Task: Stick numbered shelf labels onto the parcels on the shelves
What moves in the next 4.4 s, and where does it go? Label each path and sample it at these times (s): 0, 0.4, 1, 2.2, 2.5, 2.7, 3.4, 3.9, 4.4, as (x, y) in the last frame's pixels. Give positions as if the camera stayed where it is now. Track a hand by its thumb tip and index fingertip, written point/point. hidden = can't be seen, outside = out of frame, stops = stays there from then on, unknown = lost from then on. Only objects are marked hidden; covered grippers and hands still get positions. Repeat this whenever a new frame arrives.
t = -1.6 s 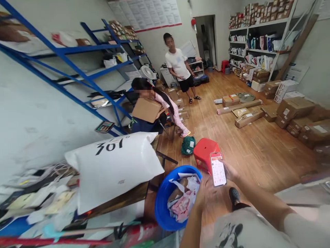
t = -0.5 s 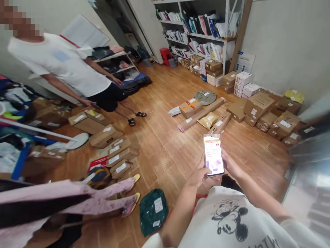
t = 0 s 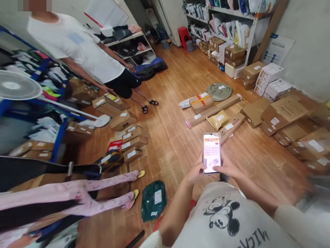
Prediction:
smartphone: (212, 153) (211, 142) (178, 135) (174, 130) (176, 129) (176, 130) (176, 128) stops
left hand: (206, 169)/(207, 144) (209, 151)/(206, 136) (174, 138)/(181, 129) (164, 142)/(178, 125) (166, 141)/(179, 123) (167, 141)/(180, 124) (166, 138)/(179, 122) (165, 136)/(177, 121) (165, 136)/(176, 120)
right hand: (212, 167)/(209, 151) (213, 152)/(209, 138) (178, 141)/(182, 130) (174, 123)/(178, 119) (175, 121)/(179, 120) (173, 121)/(180, 120) (176, 123)/(179, 121) (174, 122)/(176, 127) unknown

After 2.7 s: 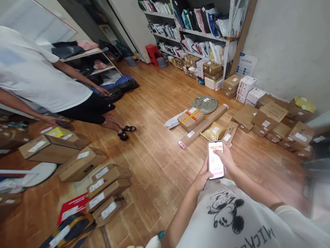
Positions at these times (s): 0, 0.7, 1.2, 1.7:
right hand: (214, 151)/(215, 147) (217, 152)/(216, 148) (216, 153)/(215, 157) unknown

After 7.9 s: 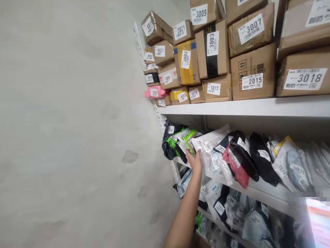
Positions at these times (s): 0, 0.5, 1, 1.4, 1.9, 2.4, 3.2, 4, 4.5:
smartphone: hidden hidden outside (289, 181) (299, 182) (301, 181) (302, 181) (303, 184) (301, 181)
black mailer bag labeled 1004: (263, 158) (263, 158) (263, 158) (262, 155) (261, 156) (256, 156) (255, 154) (260, 158) (257, 157)
left hand: (200, 151)/(197, 146) (205, 152)/(197, 145) (226, 152)/(222, 145) (265, 150)/(268, 143) (270, 149)/(272, 149) (278, 147)/(273, 142) (267, 143)/(271, 138) (276, 150)/(273, 148) (276, 147)/(274, 145)

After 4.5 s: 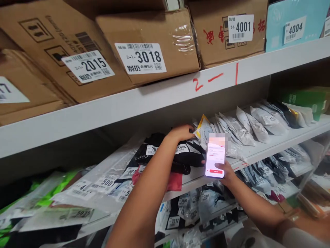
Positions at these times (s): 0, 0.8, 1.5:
left hand: (195, 136)/(195, 134) (197, 136)/(195, 130) (187, 137)/(195, 132)

